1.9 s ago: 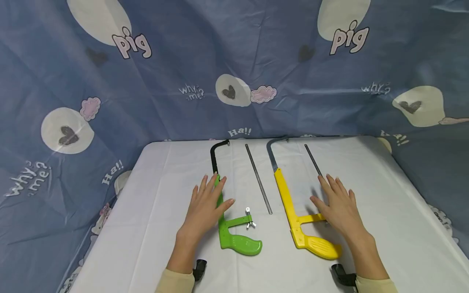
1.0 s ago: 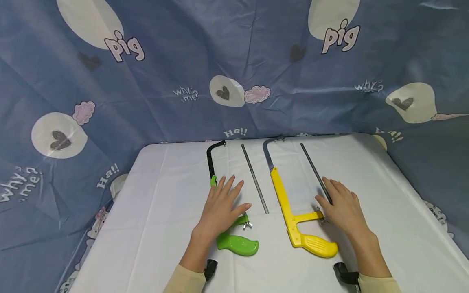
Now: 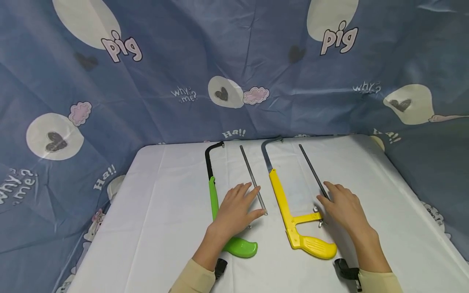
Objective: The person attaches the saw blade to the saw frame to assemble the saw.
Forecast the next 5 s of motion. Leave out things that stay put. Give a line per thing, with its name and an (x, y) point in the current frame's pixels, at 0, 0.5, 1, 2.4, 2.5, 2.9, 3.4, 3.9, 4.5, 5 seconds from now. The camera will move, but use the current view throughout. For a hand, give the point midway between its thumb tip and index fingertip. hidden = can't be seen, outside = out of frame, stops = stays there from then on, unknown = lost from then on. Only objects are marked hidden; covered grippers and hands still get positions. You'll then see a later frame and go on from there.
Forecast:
left hand: (257, 199) (262, 203) (269, 202) (285, 212) (286, 214) (289, 214) (291, 218) stops
right hand: (318, 189) (317, 192) (317, 191) (319, 192) (320, 192) (320, 194) (321, 197) (325, 200) stops

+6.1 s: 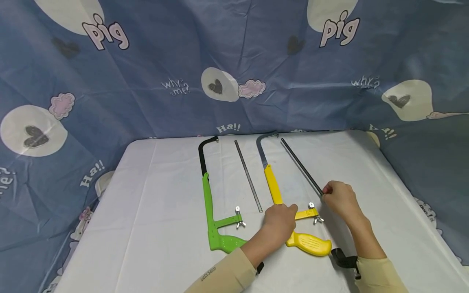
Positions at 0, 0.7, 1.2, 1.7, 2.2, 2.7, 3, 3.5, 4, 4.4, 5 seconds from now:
dark metal hacksaw blade: (305, 171) (301, 166) (299, 164) (298, 165) (294, 167) stops
right hand: (320, 196) (313, 186) (310, 185) (308, 186) (302, 189) (300, 191) (300, 192) (301, 192) (302, 195) (305, 198) (312, 210)

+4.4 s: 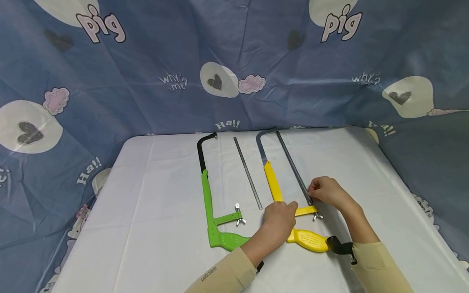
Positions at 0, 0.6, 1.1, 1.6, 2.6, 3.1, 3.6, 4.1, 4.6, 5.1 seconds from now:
right hand: (304, 195) (311, 207) (312, 215) (311, 221) (311, 220) (313, 216) (315, 217) (312, 221) (310, 219) (314, 216)

